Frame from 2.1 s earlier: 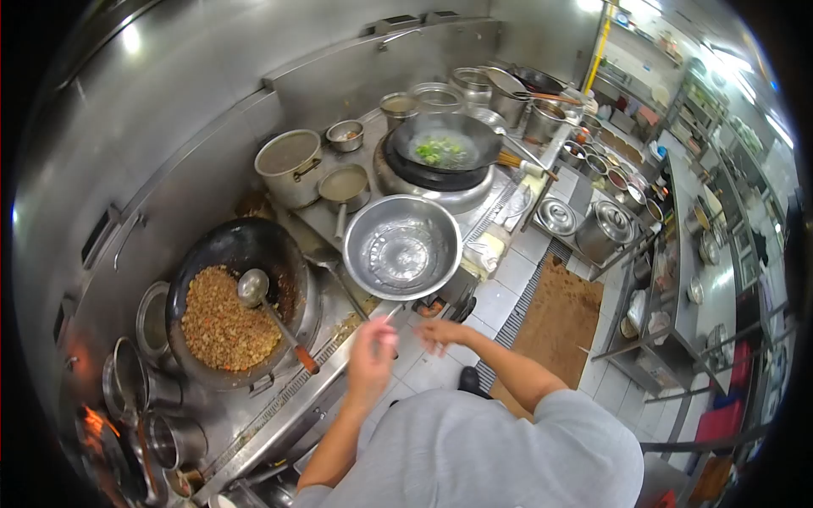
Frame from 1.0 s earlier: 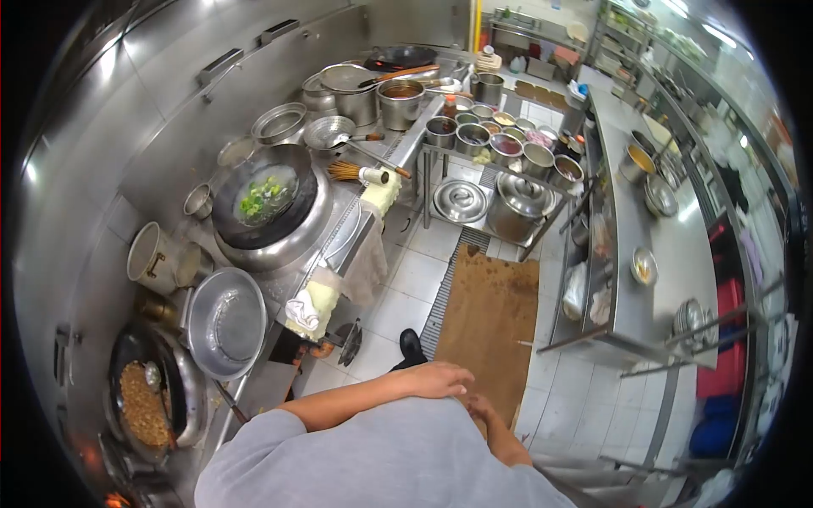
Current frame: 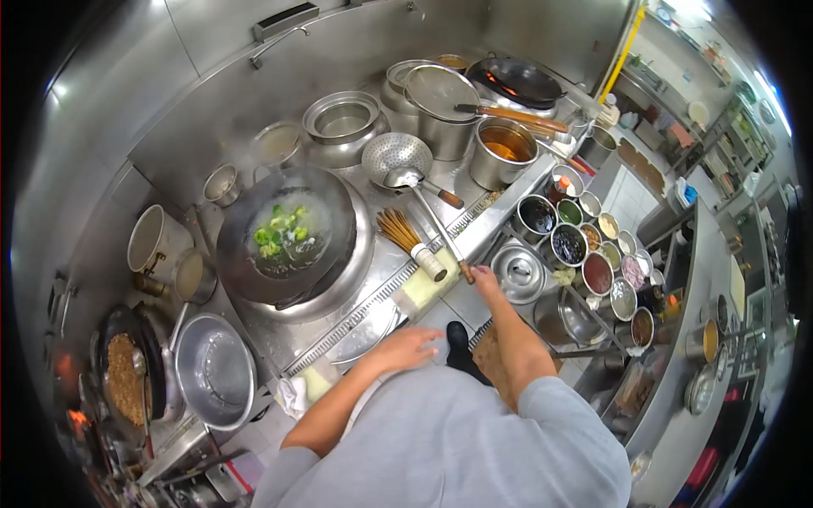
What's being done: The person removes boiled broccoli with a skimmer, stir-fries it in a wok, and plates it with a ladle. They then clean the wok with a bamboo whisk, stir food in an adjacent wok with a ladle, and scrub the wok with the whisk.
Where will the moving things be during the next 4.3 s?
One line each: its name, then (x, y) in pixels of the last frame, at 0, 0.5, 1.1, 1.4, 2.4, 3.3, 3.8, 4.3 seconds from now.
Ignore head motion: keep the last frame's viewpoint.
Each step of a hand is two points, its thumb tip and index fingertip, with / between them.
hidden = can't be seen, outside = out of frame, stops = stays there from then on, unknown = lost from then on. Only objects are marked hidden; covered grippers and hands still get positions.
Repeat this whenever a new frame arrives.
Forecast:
long steel ladle with wooden grip: (432, 218) (450, 149) (442, 142) (372, 139) (362, 214) (429, 190) (420, 92) (344, 54)
perforated steel skimmer: (399, 163) (399, 163) (385, 152) (251, 174) (275, 237) (336, 182) (399, 193) (396, 177)
broccoli florets: (282, 230) (282, 230) (282, 230) (282, 230) (282, 230) (343, 187) (409, 199) (401, 178)
left hand: (436, 348)/(441, 331) (439, 198)/(438, 207) (420, 204)/(410, 205) (295, 246)/(273, 247) (301, 276)/(300, 284) (371, 230)/(363, 234) (423, 222)/(424, 227) (382, 296)/(368, 285)
right hand: (473, 266)/(479, 263) (491, 217)/(487, 215) (486, 206)/(478, 204) (425, 202)/(414, 195) (415, 232)/(403, 214) (447, 225)/(445, 209) (449, 141)/(447, 119) (361, 73)/(360, 67)

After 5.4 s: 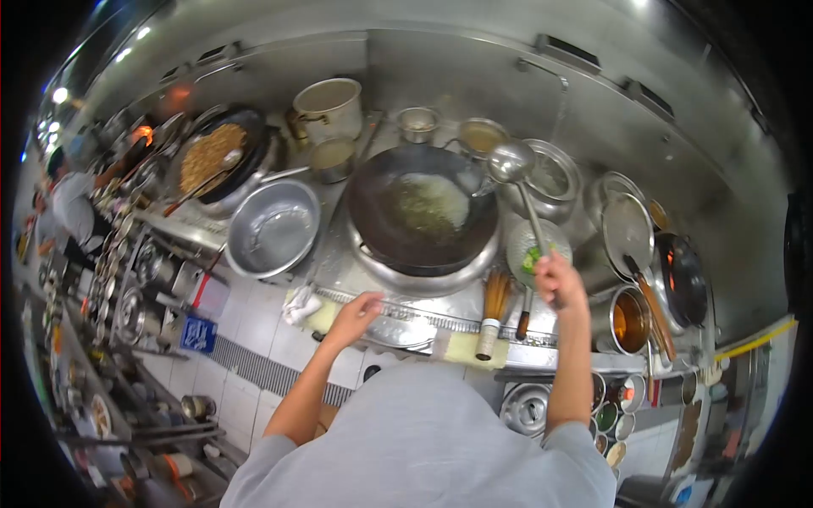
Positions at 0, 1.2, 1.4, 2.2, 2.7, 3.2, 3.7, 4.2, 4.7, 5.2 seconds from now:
long steel ladle with wooden grip: (527, 206) (550, 207) (519, 230) (433, 238) (416, 268) (448, 275) (480, 287) (564, 297) (580, 291) (564, 262)
black wok with loop handles: (422, 210) (422, 210) (422, 210) (417, 208) (403, 225) (428, 204) (452, 214) (416, 216) (426, 205) (426, 205)
left hand: (379, 307)/(381, 295) (395, 317)/(395, 314) (367, 286)/(363, 274) (349, 246)/(357, 257) (335, 261)/(338, 279) (388, 195)/(385, 217) (417, 250)/(406, 273) (355, 245)/(361, 260) (368, 271)/(366, 265) (394, 275)/(394, 262)
right hand: (544, 256)/(536, 248) (568, 218)/(554, 214) (545, 259)/(527, 254) (457, 292)/(461, 263) (450, 333)/(453, 303) (452, 341)/(467, 311) (477, 335)/(496, 306) (533, 351)/(546, 339) (550, 341)/(563, 331) (535, 325)/(539, 320)

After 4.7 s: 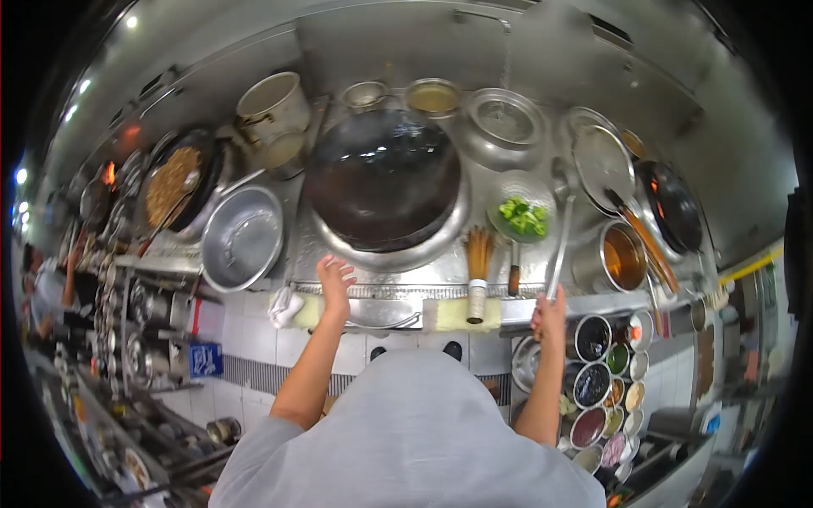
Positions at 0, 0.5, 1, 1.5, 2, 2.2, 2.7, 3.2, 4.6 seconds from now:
long steel ladle with wooden grip: (561, 235) (536, 208) (612, 284) (589, 450) outside outside outside outside (524, 149)
left hand: (336, 259)/(334, 252) (360, 257)/(357, 244) (397, 281)/(402, 265) (441, 407)/(449, 401) (447, 472)/(452, 468) (450, 483)/(455, 477) (442, 487)/(448, 481) (444, 474)/(450, 467) (369, 270)/(368, 239)
right hand: (539, 293)/(551, 280) (518, 280)/(522, 274) (573, 320)/(573, 323) (540, 453)/(540, 455) outside outside outside outside (514, 169)/(517, 167)

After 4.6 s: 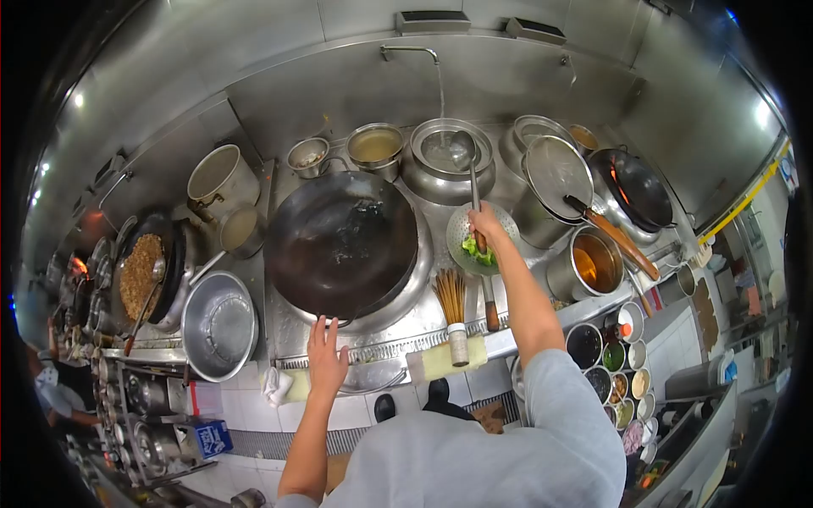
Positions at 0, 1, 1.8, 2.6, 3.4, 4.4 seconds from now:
long steel ladle with wooden grip: (474, 184) (425, 231) (545, 411) (648, 369) (644, 347) (655, 356)
left hand: (345, 346)/(335, 318) (339, 346)/(332, 323) (553, 391)/(562, 371) (620, 328)/(619, 326) (617, 319)/(617, 317) (630, 326)/(631, 324)
right hand: (467, 208)/(470, 204) (429, 266)/(435, 254) (527, 464)/(531, 461) (631, 394)/(636, 388) (641, 374)/(637, 362) (646, 387)/(643, 378)

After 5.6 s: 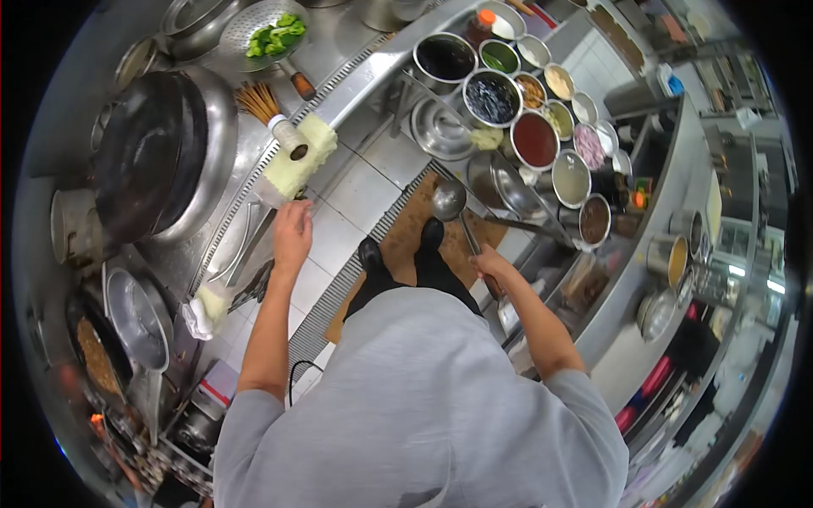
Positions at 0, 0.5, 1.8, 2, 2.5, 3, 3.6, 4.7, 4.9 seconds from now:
long steel ladle with wooden grip: (467, 235) (488, 279) (462, 229) (443, 216) (501, 95) (534, 51) (515, 47) (525, 41) (532, 30)
left hand: (308, 211)/(309, 201) (224, 216)/(222, 205) (235, 155)/(236, 143) (207, 157)/(203, 142) (383, 117)/(389, 103) (473, 15)/(471, 19) outside/(473, 16) (478, 3)/(475, 22) outside/(479, 16)
right hand: (469, 255)/(476, 253) (480, 295)/(486, 293) (472, 277)/(480, 254) (466, 296)/(475, 273) (483, 194)/(486, 197) (527, 87)/(534, 79) (507, 87)/(522, 76) (521, 70)/(528, 63) (539, 56)/(531, 53)

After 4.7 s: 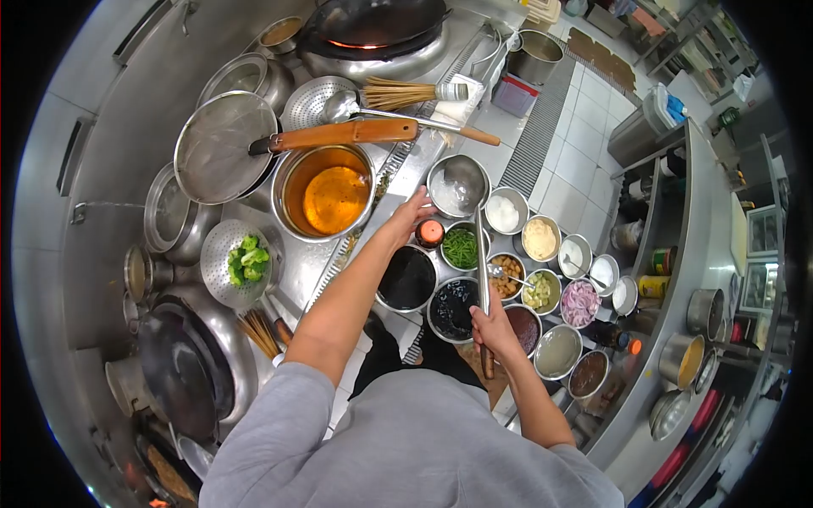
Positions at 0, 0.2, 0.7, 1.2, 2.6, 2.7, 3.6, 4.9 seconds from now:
long steel ladle with wooden grip: (480, 248) (481, 247) (390, 322) (187, 432) (194, 425) (197, 431) (172, 388) (484, 239)
left hand: (423, 186)/(430, 199) (429, 185)/(431, 196) (346, 357)/(349, 334) (240, 485)/(233, 466) (224, 453)/(207, 446) (223, 455)/(207, 447) (225, 454)/(208, 443) (415, 179)/(414, 186)
right hand: (474, 306)/(487, 278) (487, 303)/(483, 281) (440, 425)/(429, 376) (209, 437)/(203, 438) (210, 435)/(205, 416) (214, 440)/(209, 422) (232, 434)/(222, 406) (485, 312)/(500, 282)

